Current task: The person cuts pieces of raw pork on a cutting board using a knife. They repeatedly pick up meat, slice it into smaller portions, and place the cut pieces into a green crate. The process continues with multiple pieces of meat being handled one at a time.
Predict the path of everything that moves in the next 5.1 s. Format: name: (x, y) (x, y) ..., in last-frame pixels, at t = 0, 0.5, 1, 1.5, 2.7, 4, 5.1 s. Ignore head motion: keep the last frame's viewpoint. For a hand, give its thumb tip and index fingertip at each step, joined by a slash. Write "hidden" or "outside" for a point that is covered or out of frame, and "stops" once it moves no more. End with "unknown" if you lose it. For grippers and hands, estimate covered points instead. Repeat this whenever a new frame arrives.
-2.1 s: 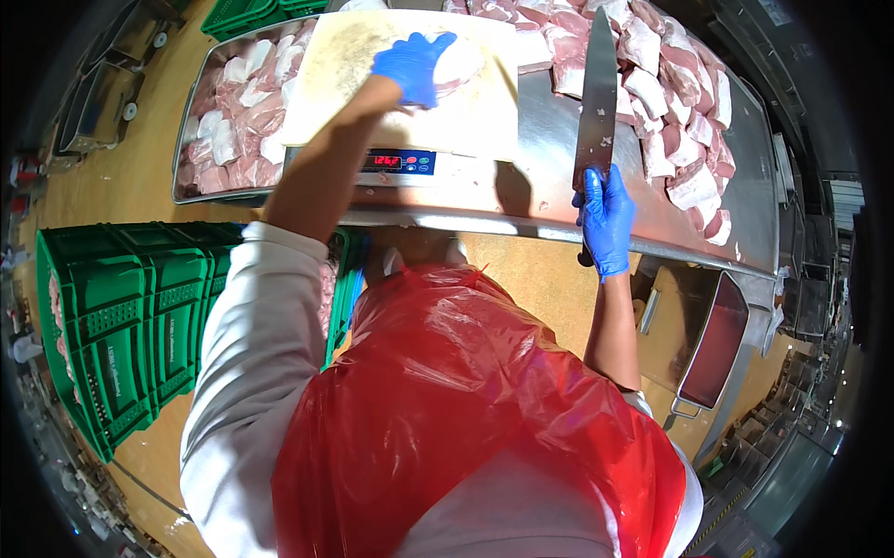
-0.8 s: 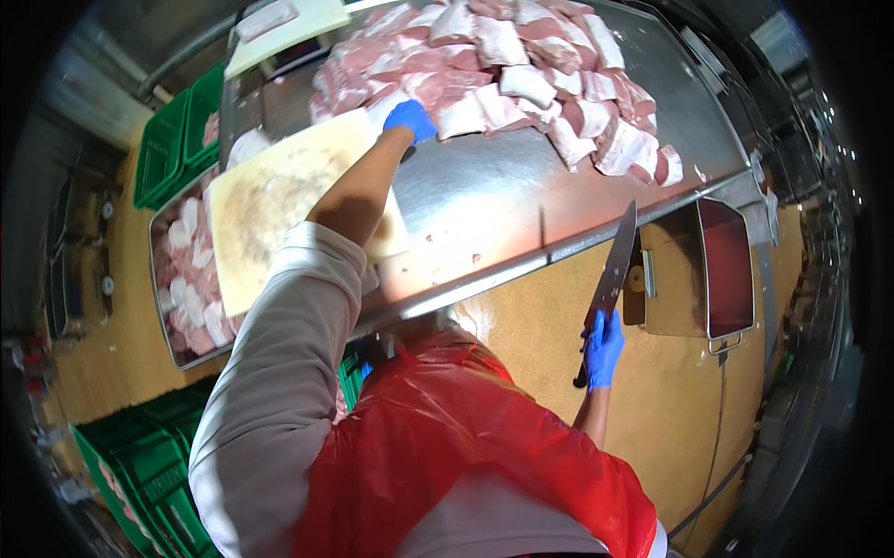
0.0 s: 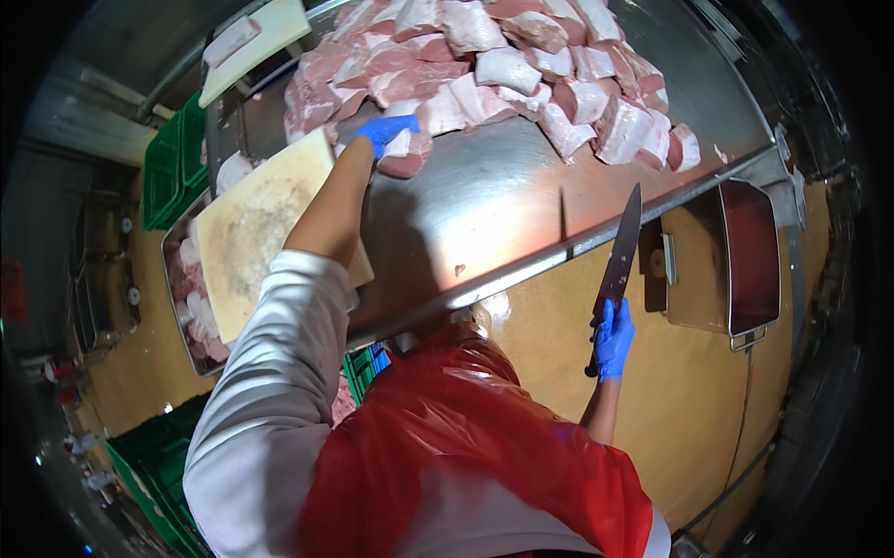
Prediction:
large black-handled knife: (616, 276) (500, 233) (230, 300) (354, 299) (410, 251) (296, 268) (326, 209)
fat-capped pork piece: (404, 151) (252, 258) (236, 274) (246, 275) (244, 281) (241, 271) (243, 269)
left hand: (417, 126)/(413, 125) (259, 256)/(227, 247) (257, 316)/(245, 316) (255, 337)/(250, 338) (266, 312)/(258, 297) (300, 304)/(288, 299) (297, 268)/(287, 254)
right hand: (607, 301)/(603, 305) (506, 267)/(510, 267) (267, 316)/(269, 306) (402, 310)/(395, 300) (430, 289)/(438, 280) (335, 265)/(332, 254) (348, 254)/(358, 253)

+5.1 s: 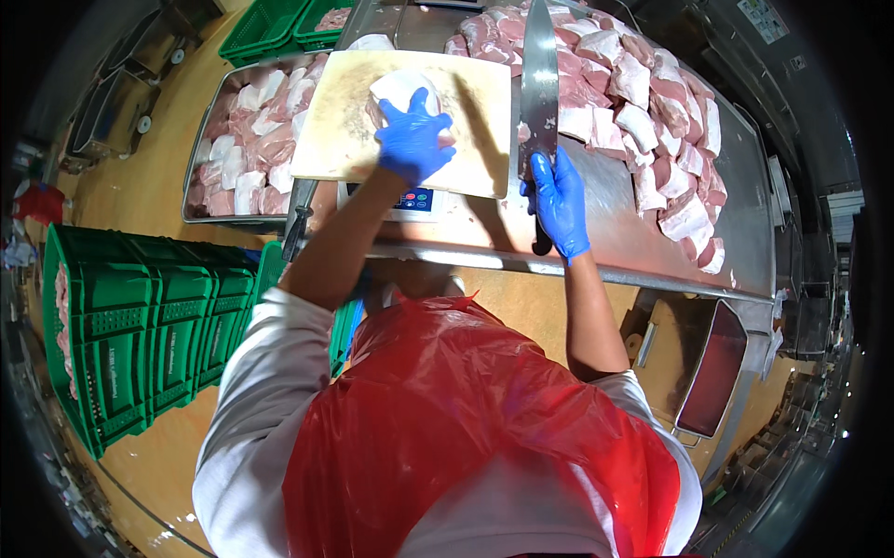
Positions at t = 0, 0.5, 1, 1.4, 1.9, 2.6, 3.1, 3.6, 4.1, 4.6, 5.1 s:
large black-handled knife: (539, 119) (390, 127) (460, 199) (364, 130) (458, 196) (499, 152) (510, 135) (588, 208) (617, 306) (617, 367) (614, 324)
fat-capped pork piece: (408, 109) (397, 122) (391, 127) (393, 122) (383, 128) (383, 128) (382, 118) (247, 110) hidden hidden hidden
fat-capped pork piece: (574, 121) (574, 121) (574, 121) (574, 121) (574, 121) (574, 121) (574, 121) (574, 121) (594, 123) (575, 120) (561, 122)
thin pork trimming: hidden hidden (370, 166) (371, 168) (282, 187) hidden hidden hidden hidden hidden hidden
left hand: (442, 145)/(442, 129) (385, 165)/(370, 164) (353, 170)/(346, 176) (375, 172)/(369, 171) (275, 201)/(268, 195) (337, 120)/(332, 102) (413, 115)/(381, 79) (266, 98)/(255, 97) (565, 128)/(569, 99) (559, 134)/(573, 114) (567, 127)/(569, 108)
right hand: (535, 157)/(529, 164) (420, 161)/(429, 154) (501, 230)/(502, 218) (394, 169)/(399, 155) (498, 239)/(503, 227) (499, 201)/(506, 203) (510, 175)/(508, 177) (576, 229)/(573, 233) (598, 321)/(595, 324) (603, 378)/(596, 381) (603, 344)/(600, 348)

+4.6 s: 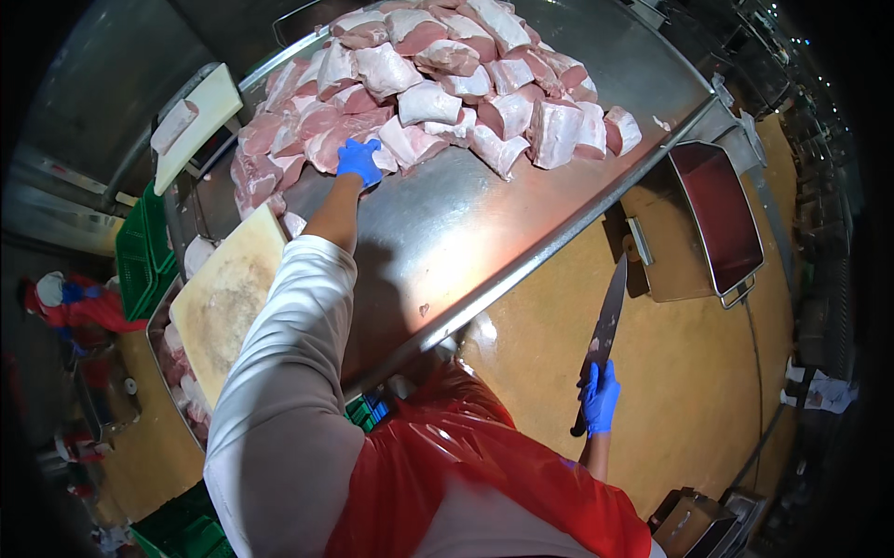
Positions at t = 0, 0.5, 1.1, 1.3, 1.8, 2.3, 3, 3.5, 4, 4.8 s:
large black-handled knife: (602, 340) (563, 312) (575, 295) (563, 300) (466, 304) (281, 369) (328, 370) (291, 373) (300, 334) (229, 354)
fat-capped pork piece: (374, 156) (370, 169) (389, 186) (315, 195) (236, 357) (226, 379) (237, 358) stops
left hand: (380, 176)/(377, 144) (381, 163)/(370, 143) (365, 161)/(375, 156) (303, 178)/(298, 154) (249, 348)/(217, 335) (244, 416)/(236, 410) (256, 398)/(252, 402) (255, 404)/(250, 408) (244, 402)/(221, 396) (241, 372)/(244, 378)
right hand: (593, 364)/(590, 368) (564, 343)/(567, 343) (570, 334)/(573, 332) (560, 341)/(563, 338) (486, 340)/(494, 334) (321, 391)/(324, 382) (370, 376)/(361, 365) (325, 381)/(317, 370) (335, 370)/(342, 358) (261, 367)/(264, 353)

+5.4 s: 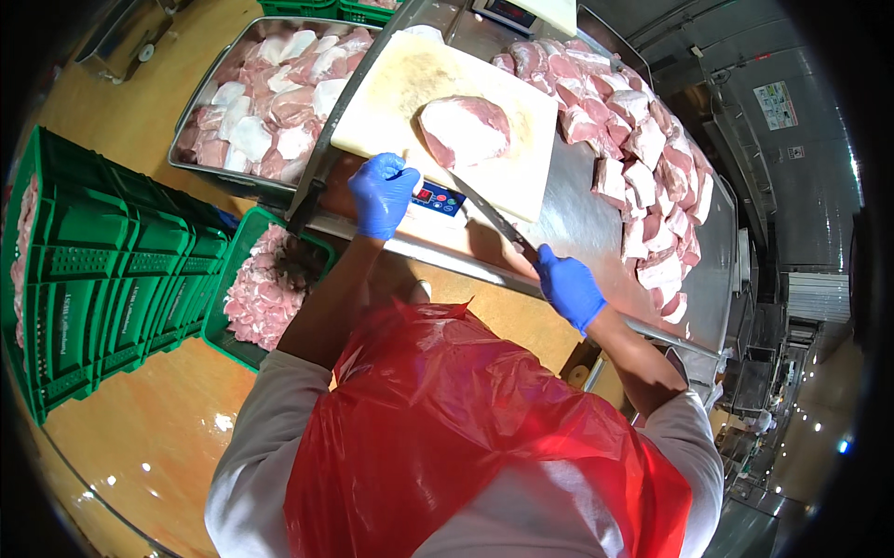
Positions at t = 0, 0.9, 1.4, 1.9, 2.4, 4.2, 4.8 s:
large black-handled knife: (510, 232) (479, 224) (448, 121) (494, 233) (578, 195) (473, 190) (511, 163)
thin pork trimming: hidden hidden (422, 124) (287, 221) hidden hidden hidden
thin pork trimming: hidden hidden hidden hidden hidden (430, 172) (432, 195)
left hand: (414, 168)/(409, 173) (318, 192)/(317, 185) (419, 129)/(414, 129) (278, 213)/(276, 211) (464, 142)/(483, 96) (419, 177)/(417, 177) (428, 197)/(426, 195)
right hand: (536, 264)/(542, 254) (497, 261)/(502, 251) (459, 161)/(465, 155) (515, 283)/(522, 270) (565, 233)/(567, 235) (507, 224)/(507, 210) (523, 206)/(531, 200)

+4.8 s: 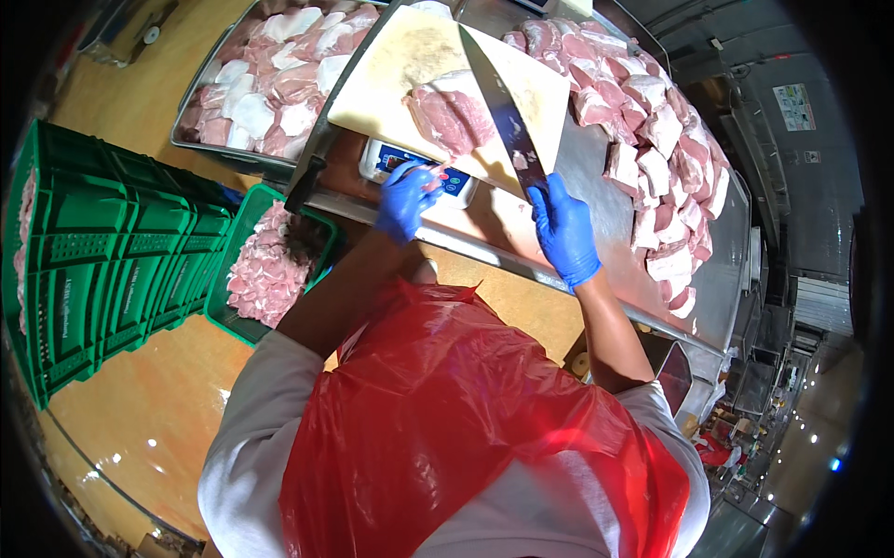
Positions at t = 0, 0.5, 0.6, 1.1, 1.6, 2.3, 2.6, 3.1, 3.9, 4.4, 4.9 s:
large black-handled knife: (520, 146) (567, 138) (548, 107) (498, 117) (572, 179) (571, 351) (562, 378) (591, 336) (574, 338) (583, 315) (600, 241)
fat-capped pork piece: (454, 114) (454, 114) (454, 114) (297, 185) (337, 22) hidden hidden hidden hidden hidden hidden
fat-capped pork piece: (623, 166) (623, 166) (623, 166) (623, 166) (623, 166) (616, 167) (603, 161) (609, 173) (569, 201) (597, 216) (468, 110)
left hand: (432, 178)/(430, 176) (288, 197)/(287, 177) (325, 161)/(327, 146) (277, 198)/(303, 178) (352, 1)/outside (611, 164)/(600, 150) (613, 148)/(606, 144) (606, 163)/(604, 160) (573, 218)/(577, 171) (583, 195)/(593, 199) (405, 104)/(414, 100)
right hand: (531, 193)/(539, 187) (561, 148)/(548, 142) (546, 107)/(533, 105) (491, 157)/(479, 137) (561, 210)/(549, 191) (556, 357)/(551, 355) (550, 379)/(544, 376) (576, 344)/(570, 339) (561, 345)/(554, 339) (571, 324)/(564, 319) (583, 262)/(575, 257)

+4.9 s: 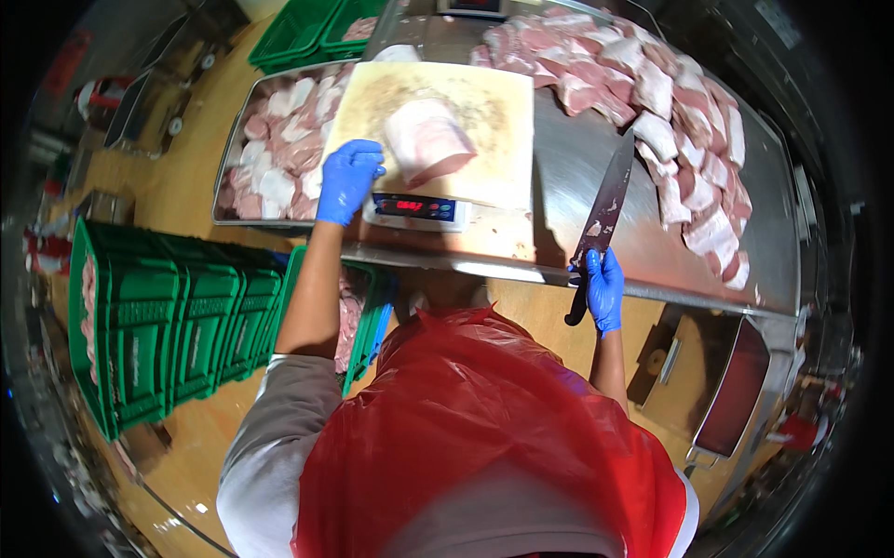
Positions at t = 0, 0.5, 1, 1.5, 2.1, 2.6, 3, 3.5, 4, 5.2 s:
large black-handled knife: (601, 223) (398, 146) (516, 189) (491, 184) (567, 208) (551, 147) (517, 174) (383, 148) (477, 197) (543, 167)
fat-capped pork piece: (427, 141) (437, 137) (441, 146) (450, 140) (453, 142) (444, 141) (414, 142) (415, 133) (414, 140) (428, 148)
thin pork trimming: hidden hidden hidden (440, 186) (327, 260) hidden hidden hidden hidden hidden
thin pork trimming: hidden hidden hidden hidden hidden hidden hidden (395, 169) (394, 195) hidden
left hand: (371, 156)/(378, 150) (412, 185)/(412, 190) (413, 199)/(407, 192) (443, 197)/(439, 192) (328, 267)/(323, 253) (476, 156)/(477, 132) (374, 163)/(373, 162) (409, 174)/(403, 184) (383, 193)/(387, 202) (403, 157)/(440, 148)
right hand: (588, 250)/(580, 247) (443, 179)/(440, 171) (547, 219)/(553, 212) (534, 202)/(532, 193) (594, 224)/(594, 218) (548, 185)/(550, 191) (534, 215)/(540, 211) (415, 171)/(421, 161) (519, 227)/(525, 220) (545, 197)/(541, 201)

